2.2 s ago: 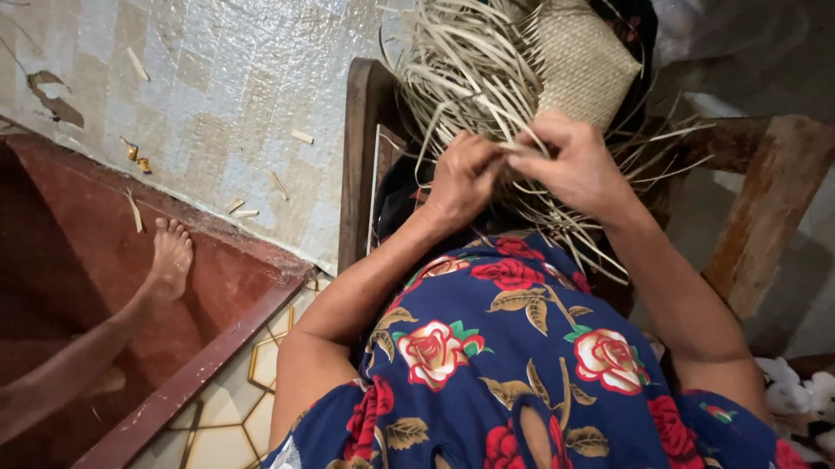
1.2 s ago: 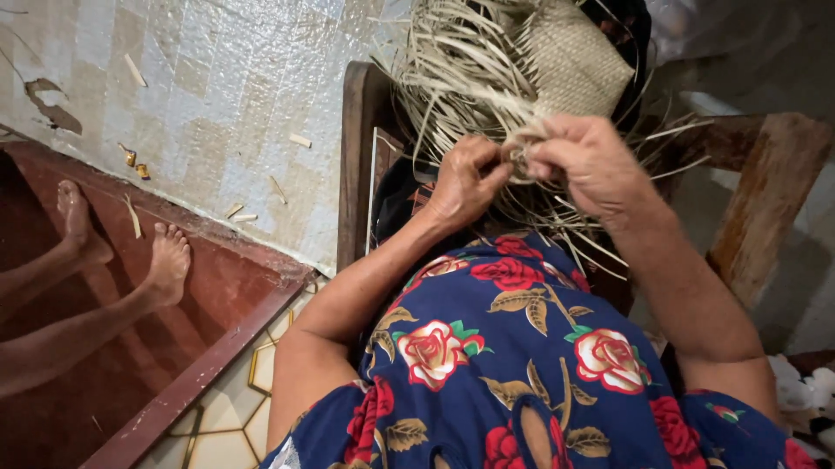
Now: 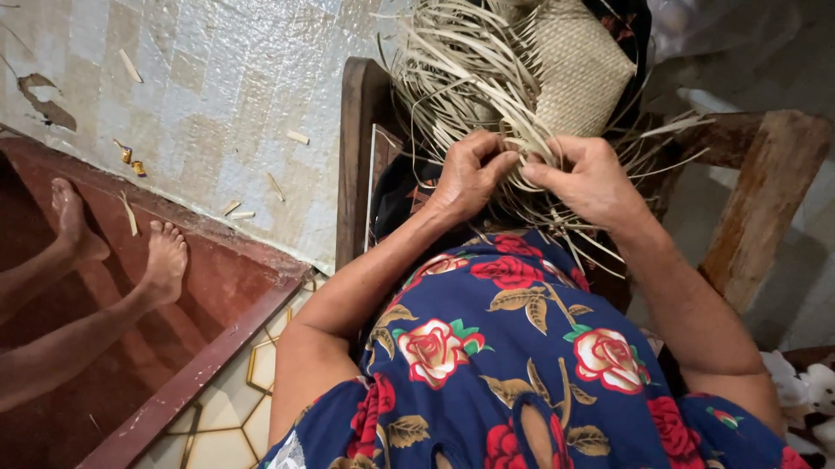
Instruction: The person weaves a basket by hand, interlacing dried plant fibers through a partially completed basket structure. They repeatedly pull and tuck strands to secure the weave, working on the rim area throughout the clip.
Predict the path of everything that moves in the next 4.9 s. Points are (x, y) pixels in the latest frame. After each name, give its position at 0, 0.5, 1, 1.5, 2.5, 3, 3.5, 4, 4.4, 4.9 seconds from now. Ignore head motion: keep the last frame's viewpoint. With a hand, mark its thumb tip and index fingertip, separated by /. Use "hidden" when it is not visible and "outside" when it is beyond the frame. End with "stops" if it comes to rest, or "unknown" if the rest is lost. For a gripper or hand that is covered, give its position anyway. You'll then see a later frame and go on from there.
left hand: (517, 156)/(505, 163) (522, 162)/(508, 168) (521, 156)/(512, 162) (524, 160)/(516, 163) (520, 157)/(510, 164) (518, 149)/(512, 156) (533, 149)/(524, 145) outside (513, 147)/(500, 151) (529, 144)/(510, 146)
right hand: (520, 171)/(529, 172) (522, 150)/(523, 139) (529, 177)/(552, 174) (537, 172)/(552, 164) (530, 149)/(542, 152) (526, 172)/(544, 168) (522, 205)/(529, 175) (560, 209)/(554, 219) (545, 210)/(545, 212) (614, 197)/(622, 185)

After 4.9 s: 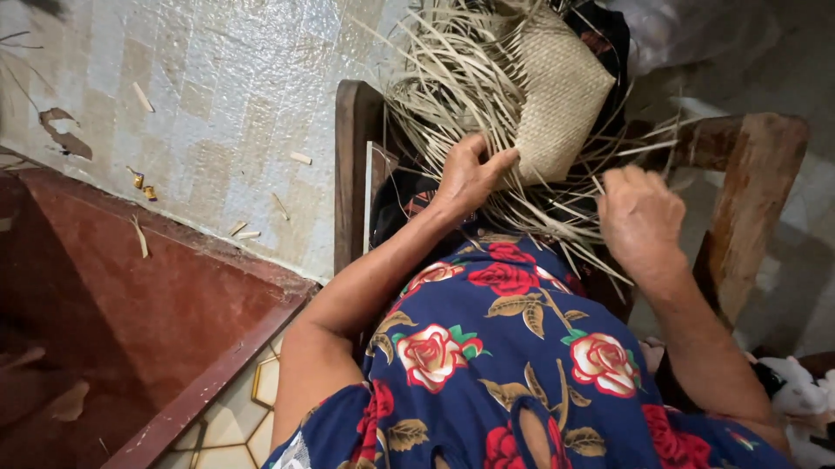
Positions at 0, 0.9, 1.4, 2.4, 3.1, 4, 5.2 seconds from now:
partially woven palm-fiber basket: (532, 102) (523, 101) (523, 101) (522, 99) (515, 107) (517, 93) (522, 99)
left hand: (516, 152)/(499, 154) (509, 159)/(478, 161) (510, 161)/(493, 163) (488, 159)/(472, 168) (480, 169)/(473, 169) (475, 167)/(475, 165) (493, 164)/(492, 161)
right hand: (602, 200)/(609, 188) (521, 151)/(513, 133) (517, 158)/(504, 143) (517, 150)/(533, 115) (505, 182)/(512, 187) (463, 143)/(467, 143) (502, 186)/(502, 181)

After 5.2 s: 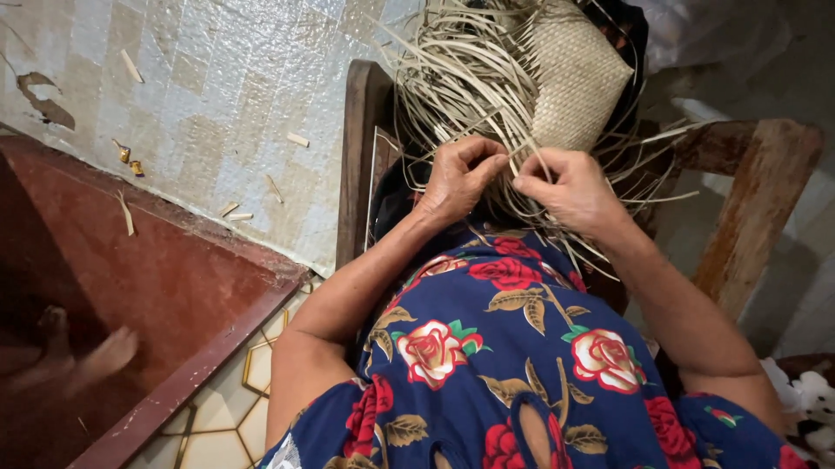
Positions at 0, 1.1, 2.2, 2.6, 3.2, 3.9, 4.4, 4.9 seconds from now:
left hand: (508, 157)/(507, 154) (509, 157)/(505, 161) (512, 165)/(511, 167) (517, 157)/(516, 155) (527, 169)/(519, 169) (523, 160)/(519, 165) (527, 161)/(522, 160) (533, 165)/(528, 165)
right hand: (517, 180)/(517, 175) (528, 184)/(537, 194) (513, 151)/(520, 145) (521, 194)/(547, 195) (536, 148)/(538, 156) (537, 176)/(553, 157) (539, 170)/(542, 166) (531, 146)/(536, 144)

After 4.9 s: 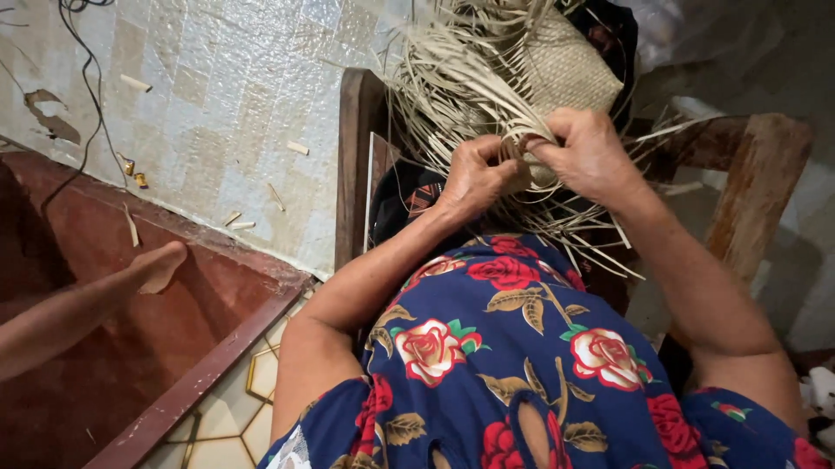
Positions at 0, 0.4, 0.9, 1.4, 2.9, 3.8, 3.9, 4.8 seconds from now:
left hand: (526, 166)/(521, 167) (522, 155)/(523, 157) (530, 150)/(525, 139) (447, 50)/(442, 68) (524, 149)/(497, 143) (531, 153)/(502, 144) (525, 154)/(500, 141) (498, 152)/(481, 161)
right hand: (524, 148)/(529, 146) (540, 196)/(556, 184) (544, 207)/(554, 188) (545, 215)/(547, 217) (543, 153)/(539, 146) (536, 155)/(531, 146) (528, 150)/(519, 138) (544, 142)/(541, 109)

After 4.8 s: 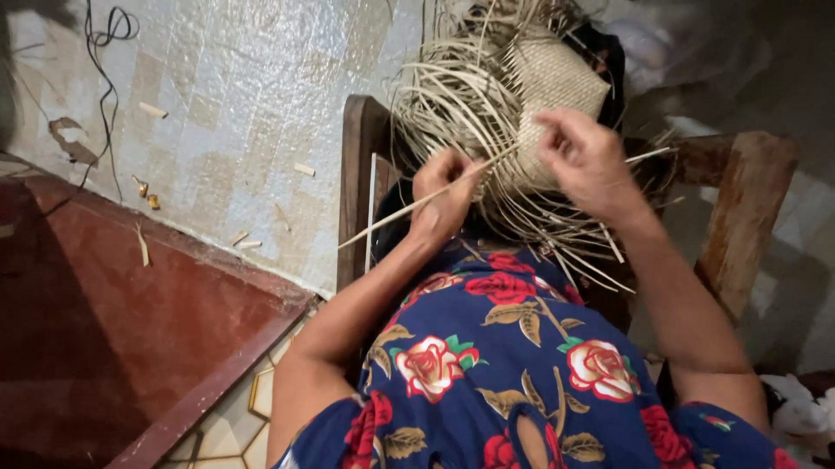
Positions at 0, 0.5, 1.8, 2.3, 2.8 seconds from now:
left hand: (492, 168)/(477, 176) (495, 171)/(478, 171) (490, 176)/(495, 173) (498, 172)/(499, 171) (498, 177)/(494, 176)
right hand: (535, 157)/(531, 127) (503, 191)/(512, 193) (484, 171)/(484, 162) (517, 191)/(511, 190) (512, 165)/(497, 155)

